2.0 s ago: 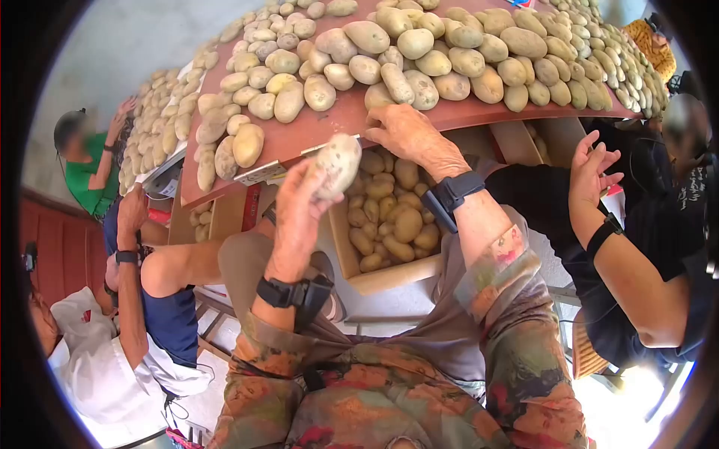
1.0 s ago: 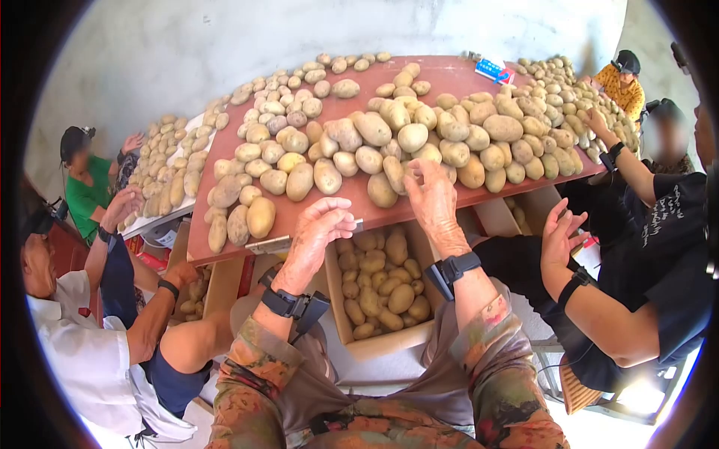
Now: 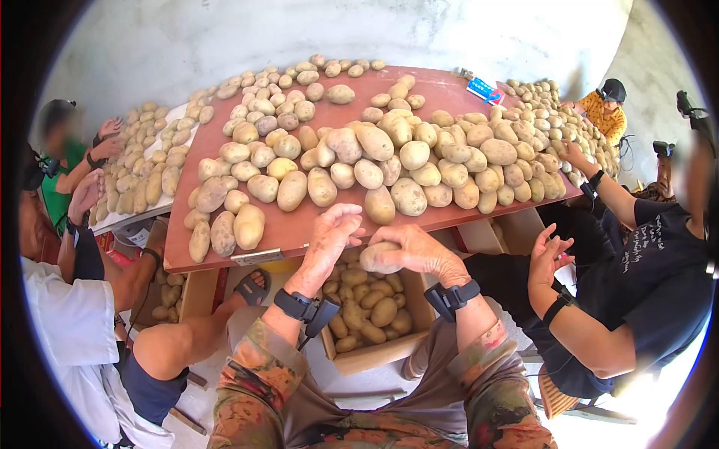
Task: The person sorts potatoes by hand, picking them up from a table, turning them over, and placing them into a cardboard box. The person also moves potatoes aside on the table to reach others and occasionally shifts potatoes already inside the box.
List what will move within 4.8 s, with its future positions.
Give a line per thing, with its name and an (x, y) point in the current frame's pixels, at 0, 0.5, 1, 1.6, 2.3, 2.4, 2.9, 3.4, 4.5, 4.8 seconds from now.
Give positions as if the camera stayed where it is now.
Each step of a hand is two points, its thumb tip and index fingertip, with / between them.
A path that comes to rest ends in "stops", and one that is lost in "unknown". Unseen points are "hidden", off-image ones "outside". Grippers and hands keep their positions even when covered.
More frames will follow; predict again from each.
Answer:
small tan potato: (368, 174) (368, 174) (368, 174) (368, 174) (368, 174) (368, 174) (379, 207) (383, 230) hidden hidden
left hand: (358, 219)/(360, 211) (361, 216)/(357, 203) (370, 212)/(359, 195) (363, 213)/(362, 201) (354, 209)/(354, 200) (351, 204)/(351, 197) (345, 206)/(349, 197) (365, 220)/(368, 213) (357, 217)/(363, 211) (357, 217)/(358, 209)
right hand: (376, 258)/(375, 250) (396, 228)/(401, 217) (383, 219)/(394, 198) (390, 219)/(395, 199) (393, 226)/(395, 213) (391, 212)/(393, 190) (378, 219)/(381, 195) (385, 243)/(382, 214) (398, 214)/(414, 188) (398, 216)/(415, 187)

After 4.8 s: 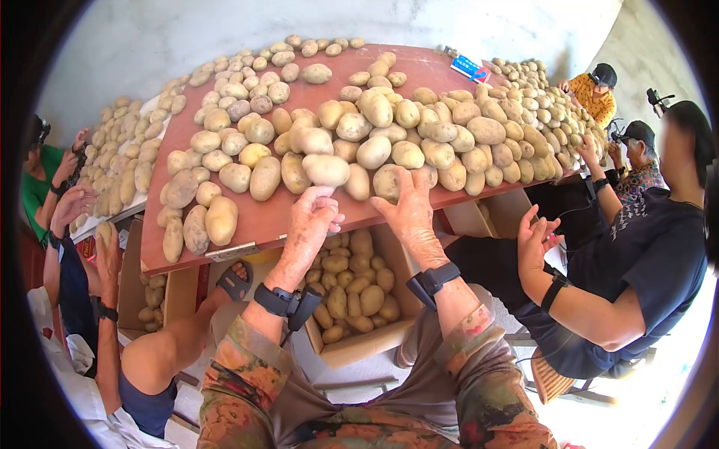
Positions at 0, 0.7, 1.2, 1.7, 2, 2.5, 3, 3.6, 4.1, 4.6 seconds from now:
speckled pale potato: (389, 182) (385, 192) (393, 199) (392, 236) (389, 246) hidden hidden hidden hidden hidden
large pale oval potato: (326, 169) (329, 196) (326, 198) (328, 198) (329, 199) (363, 234) (377, 232) hidden hidden hidden
left hand: (335, 205)/(336, 195) (336, 204)/(324, 186) (314, 187)/(326, 196) (315, 187)/(328, 198) (317, 187)/(330, 197) (355, 209)/(364, 225) (366, 219)/(369, 223) (334, 201)/(341, 204) (335, 205)/(343, 207) (338, 206)/(344, 209)
right hand: (379, 201)/(398, 169) (381, 212)/(393, 177) (388, 220)/(398, 180) (399, 261)/(387, 222) (397, 262)/(386, 232) (385, 229)/(386, 224) (366, 244)/(362, 207) (356, 273)/(352, 251) (382, 200)/(388, 184) (398, 183)/(400, 161)

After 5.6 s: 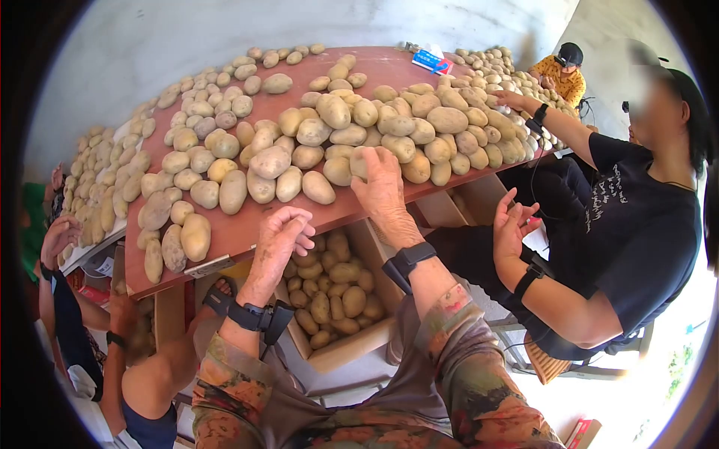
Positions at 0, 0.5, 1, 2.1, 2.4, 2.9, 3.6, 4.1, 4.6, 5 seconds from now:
yellowish oval potato: (362, 163) (334, 258) hidden hidden hidden hidden hidden hidden hidden hidden
beige oblong potato: (398, 147) (398, 147) (398, 147) (376, 144) (346, 245) hidden hidden hidden hidden hidden
tan oval potato: hidden hidden hidden hidden (397, 147) (397, 147) (397, 147) (396, 147) (339, 243) hidden
left hand: (300, 217)/(309, 216) (302, 215)/(309, 214) (309, 217)/(315, 217) (320, 216)/(326, 216) (320, 218)/(326, 218) (326, 219)/(329, 227) (294, 232)/(300, 231) (312, 228)/(318, 228) (310, 226)/(316, 225) (316, 230)/(320, 230)
right hand: (356, 178)/(361, 152) (337, 265)/(325, 249) (374, 176)/(382, 151) (379, 142)/(384, 123) (339, 243)/(337, 226) (413, 160)/(417, 136) (390, 165)/(407, 135) (387, 162)/(406, 134) (344, 258)/(336, 231) (351, 205)/(354, 182)

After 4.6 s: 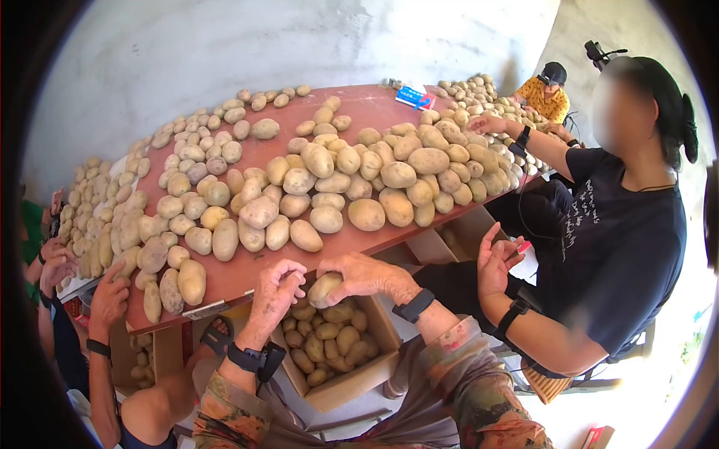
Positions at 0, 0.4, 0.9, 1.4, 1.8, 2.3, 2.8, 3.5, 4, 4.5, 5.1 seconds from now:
golden round potato: (366, 214) (366, 214) (366, 214) (366, 214) (358, 218) (354, 209) (339, 279) (354, 324) stops
left hand: (298, 274)/(303, 272) (304, 277)/(308, 277) (308, 278)/(313, 277) (309, 279)/(312, 278) (309, 281)/(313, 280) (310, 281)/(314, 279) (313, 281)/(316, 280) (317, 287)/(320, 286) (320, 291)/(323, 289) (328, 294)/(330, 295) (329, 297)/(330, 294)
right hand: (332, 304)/(323, 278) (336, 253)/(338, 230) (359, 229)/(364, 200) (356, 236)/(357, 206) (356, 234)/(358, 203) (349, 223)/(357, 198) (345, 294)/(332, 272) (352, 259)/(351, 248) (406, 195)/(417, 176) (395, 190)/(401, 167) (395, 188)/(400, 166)

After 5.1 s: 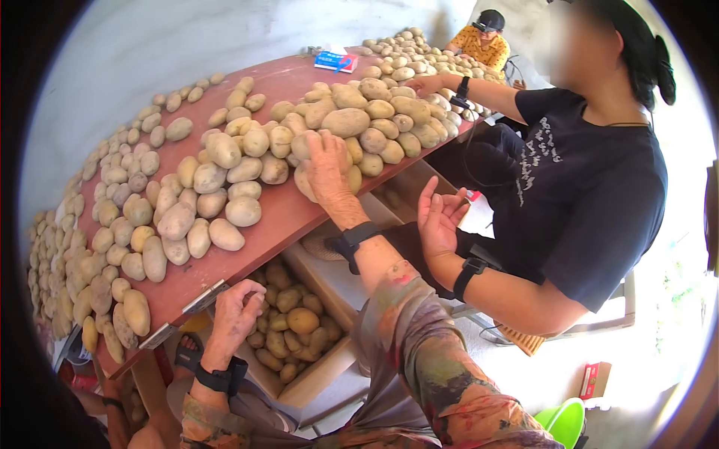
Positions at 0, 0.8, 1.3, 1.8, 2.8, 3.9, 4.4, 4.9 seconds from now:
plump beige potato: (308, 146) (284, 285) hidden hidden hidden hidden hidden hidden
light yellow potato: (334, 160) (334, 160) (334, 160) (333, 157) (314, 160) hidden hidden hidden
left hand: (261, 297)/(262, 293) (259, 299)/(259, 296) (260, 301)/(259, 295) (265, 307)/(262, 303) (265, 309)/(262, 303) (267, 318)/(262, 312) stops
right hand: (309, 160)/(309, 135) (278, 282)/(269, 268) (317, 184)/(327, 169) (323, 175)/(332, 151) (317, 161)/(323, 146) (272, 222)/(271, 209) (289, 196)/(293, 185) (320, 171)/(327, 154)

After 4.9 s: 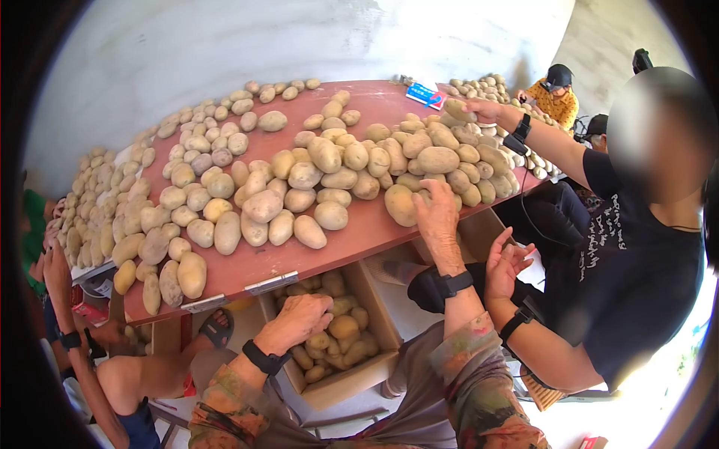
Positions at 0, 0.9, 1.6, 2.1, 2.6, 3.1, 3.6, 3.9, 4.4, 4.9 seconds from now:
large golden-brown potato: (401, 205) (397, 201) (383, 212) (378, 220) (365, 284) (359, 299) (356, 315) (343, 344) (335, 360) (335, 360)
left hand: (329, 319)/(326, 310) (330, 319)/(326, 311) (329, 320)/(323, 314) (327, 320)/(326, 310) (323, 313)/(320, 304) (320, 310)/(316, 302) stops
right hand: (414, 198)/(423, 185) (394, 219)/(404, 194) (381, 229)/(391, 196) (375, 237)/(381, 205) (375, 296)/(356, 273) (373, 310)/(360, 289) (374, 324)/(350, 309) (357, 349)/(331, 336) (337, 279)/(336, 274) (310, 245)/(313, 210)

